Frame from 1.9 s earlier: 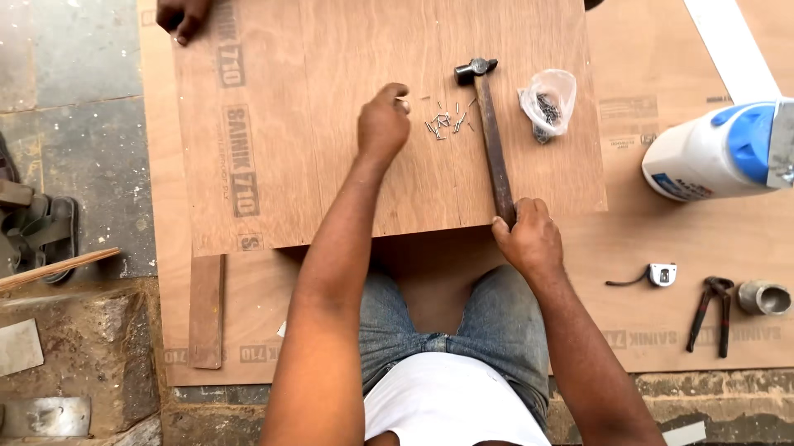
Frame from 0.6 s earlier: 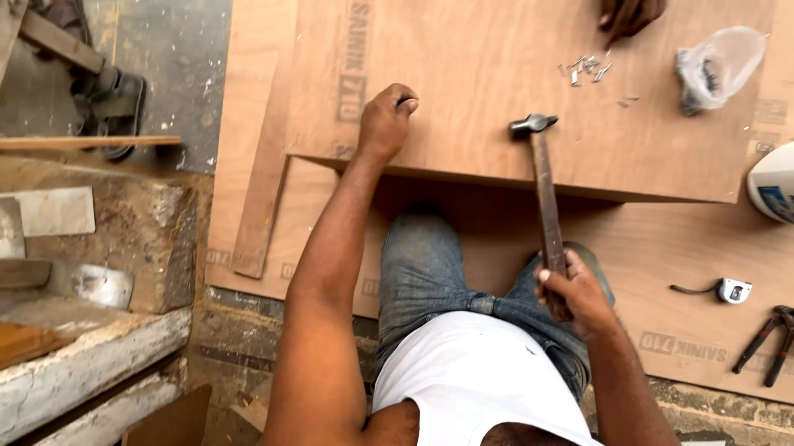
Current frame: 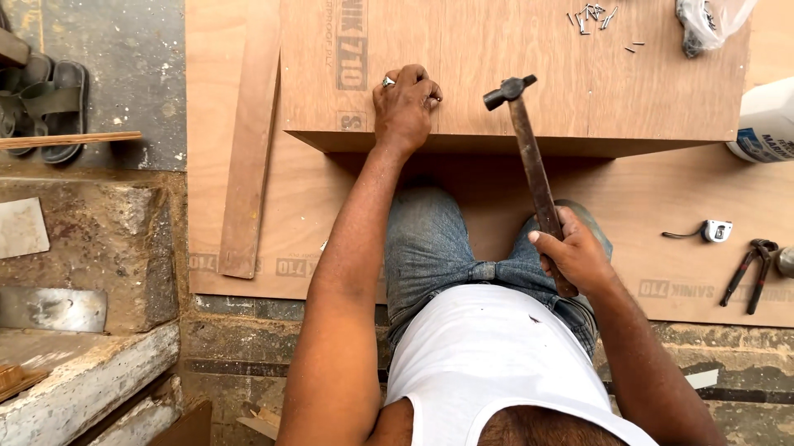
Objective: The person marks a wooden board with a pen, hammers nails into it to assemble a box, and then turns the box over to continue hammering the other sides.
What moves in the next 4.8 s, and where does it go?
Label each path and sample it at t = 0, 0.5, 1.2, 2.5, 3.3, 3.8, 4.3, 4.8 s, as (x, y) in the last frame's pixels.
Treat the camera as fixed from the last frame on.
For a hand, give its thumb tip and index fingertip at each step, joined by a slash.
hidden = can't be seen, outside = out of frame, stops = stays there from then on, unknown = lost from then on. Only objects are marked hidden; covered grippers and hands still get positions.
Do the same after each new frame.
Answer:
wooden-handled hammer: (535, 173) (499, 150) (508, 141) (498, 146) (557, 202) (555, 200) (556, 185) (549, 177)
small steel nail: hidden hidden hidden hidden hidden hidden (415, 22) (433, 23)
left hand: (436, 100)/(439, 103) (436, 102)/(437, 99) (424, 100)/(430, 94) (421, 96)/(421, 78) (574, 29)/(573, 20) (550, 30)/(547, 36) (418, 27)/(423, 20) (427, 31)/(432, 26)
right hand: (531, 234)/(536, 221) (514, 224)/(534, 174) (519, 222)/(545, 173) (529, 218)/(530, 170) (564, 252)/(573, 208) (568, 247)/(570, 205) (566, 234)/(572, 192) (553, 228)/(562, 183)

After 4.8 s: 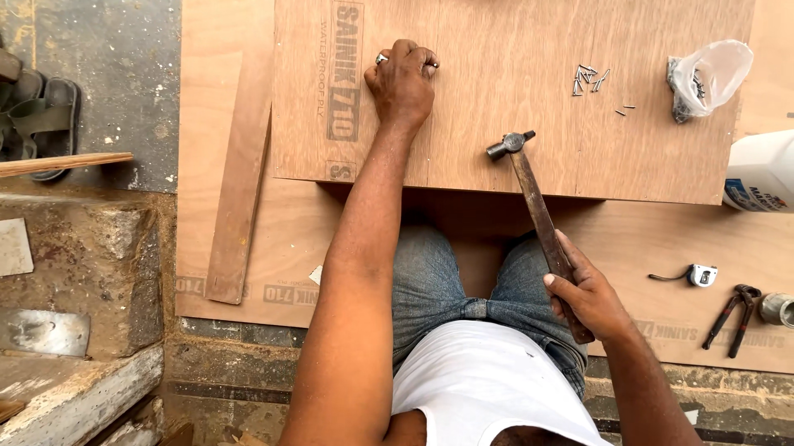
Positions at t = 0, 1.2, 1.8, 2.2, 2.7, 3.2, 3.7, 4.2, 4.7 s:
wooden-handled hammer: (543, 227) (498, 111) (504, 123) (475, 131) (501, 147) (505, 164) (512, 157) (519, 164) (521, 97)
left hand: (428, 69)/(433, 65) (423, 64)/(432, 60) (414, 65)/(412, 33) (416, 62)/(414, 36) (420, 52)/(416, 32) outside outside outside outside
right hand: (545, 280)/(556, 232) (512, 190)/(533, 135) (505, 194)/(531, 144) (502, 200)/(508, 151) (516, 215)/(530, 165) (521, 219)/(535, 178) (526, 215)/(540, 171) (529, 219)/(536, 175) (525, 155)/(540, 108)

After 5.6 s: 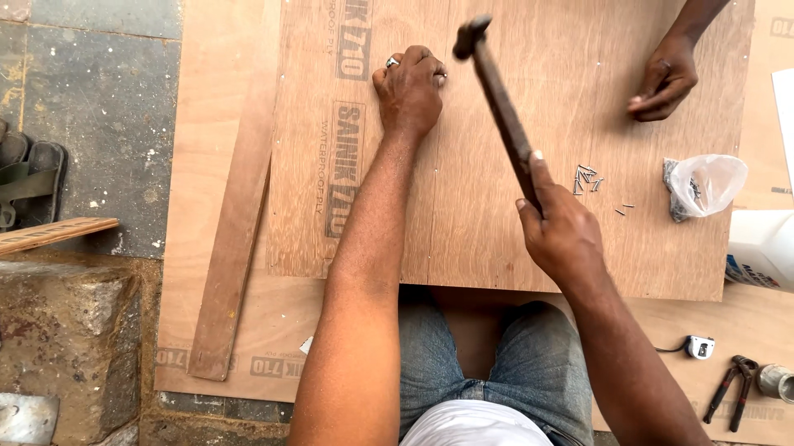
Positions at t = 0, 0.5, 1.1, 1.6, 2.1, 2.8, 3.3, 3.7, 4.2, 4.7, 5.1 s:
wooden-handled hammer: (510, 128) (533, 113) (513, 121) (494, 139) (506, 139) (512, 129) (518, 124) (543, 74) outside outside (525, 3)
left hand: (430, 73)/(440, 71) (420, 74)/(423, 46) (419, 72)/(423, 46) (419, 67)/(422, 42) outside outside outside outside outside outside outside
right hand: (520, 203)/(542, 148) (527, 201)/(565, 156) (521, 205)/(543, 158) (515, 212)/(523, 160) (517, 213)/(530, 165) (528, 203)/(539, 152) (539, 189)/(544, 149) (552, 146)/(564, 106) (536, 83)/(552, 32) (553, 64)/(600, 8) (531, 92)/(549, 45)

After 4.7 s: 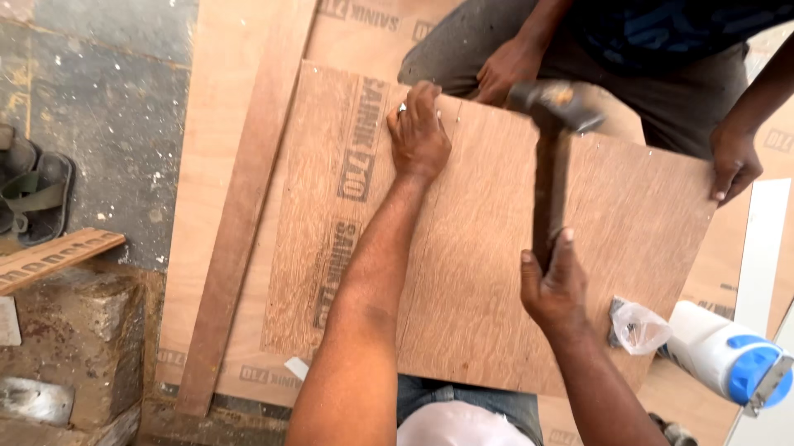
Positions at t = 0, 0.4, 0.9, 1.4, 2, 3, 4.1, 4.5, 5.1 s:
wooden-handled hammer: (550, 192) (514, 192) (507, 179) (496, 190) (489, 302) stops
left hand: (433, 112)/(433, 85) (433, 111)/(437, 91) (434, 108)/(437, 85) (441, 113)/(440, 90) (448, 147)/(437, 110) (379, 316)/(360, 297) (415, 287)/(357, 261) (414, 293)/(359, 264) (409, 291)/(355, 262)
right hand: (525, 254)/(570, 231) (509, 247)/(532, 215) (513, 246)/(533, 207) (508, 254)/(524, 211) (503, 347)/(512, 320) (512, 420)/(512, 397) (539, 331)/(582, 317) (541, 318)/(585, 300) (538, 310)/(582, 291)

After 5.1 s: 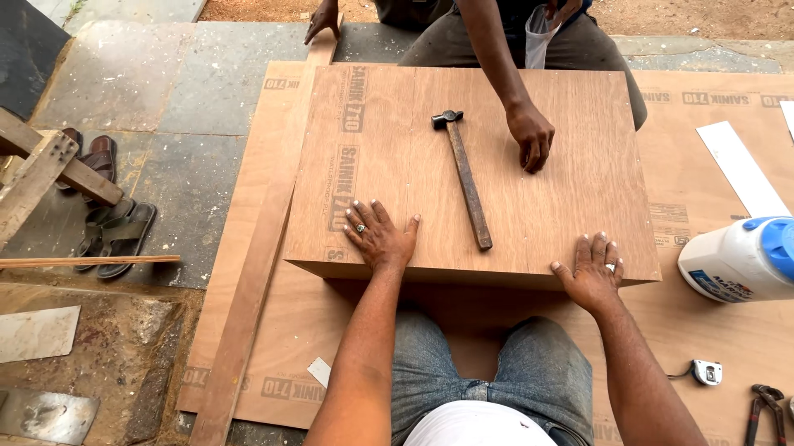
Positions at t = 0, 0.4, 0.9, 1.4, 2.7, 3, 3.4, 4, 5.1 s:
wooden-handled hammer: (466, 180) (466, 180) (466, 180) (468, 180) (659, 355) (630, 413) (604, 397) stops
left hand: (416, 218)/(372, 202) (418, 218)/(372, 200) (413, 219)/(367, 200) (418, 215)/(372, 197) (429, 218)/(388, 193) (429, 254)/(401, 211) (401, 254)/(383, 220) (405, 266)/(387, 231) (395, 262)/(387, 234)
right hand: (553, 263)/(585, 236) (559, 261)/(587, 238) (484, 249)/(507, 223) (474, 242)/(502, 214) (619, 388)/(638, 389) (603, 425)/(611, 426) (637, 320)/(641, 315) (649, 270)/(651, 268) (568, 340)/(571, 340)

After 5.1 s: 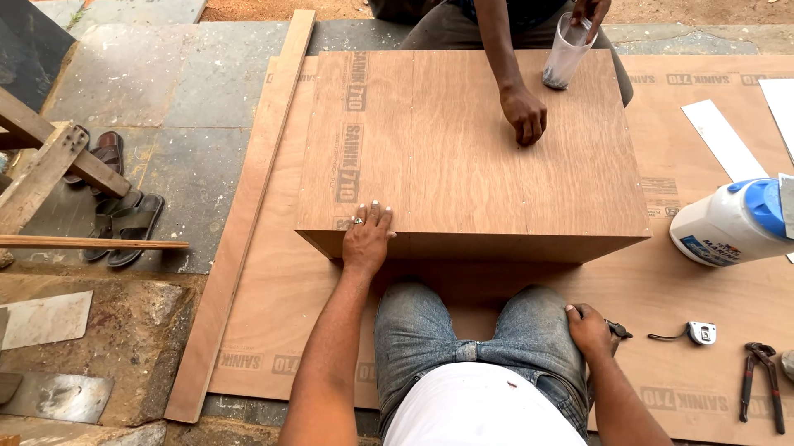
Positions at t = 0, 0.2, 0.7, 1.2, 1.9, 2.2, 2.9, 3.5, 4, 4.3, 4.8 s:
left hand: (395, 234)/(385, 208) (376, 235)/(370, 214) (335, 240)/(301, 214) (308, 246)/(291, 225) (316, 299)/(305, 289) (347, 317)/(345, 316) (459, 273)/(456, 267) (553, 199)/(555, 173) (572, 175)/(574, 147) (570, 179)/(573, 151) (573, 188)/(571, 161)
right hand: (568, 305)/(571, 306) (565, 308)/(569, 306) (564, 318)/(568, 317) (590, 342)/(595, 340) (560, 385)/(563, 385) (555, 339)/(567, 342) (625, 331)/(629, 331) (627, 171)/(609, 170) (635, 180)/(608, 180) (622, 218)/(606, 214) (597, 100)/(595, 101)

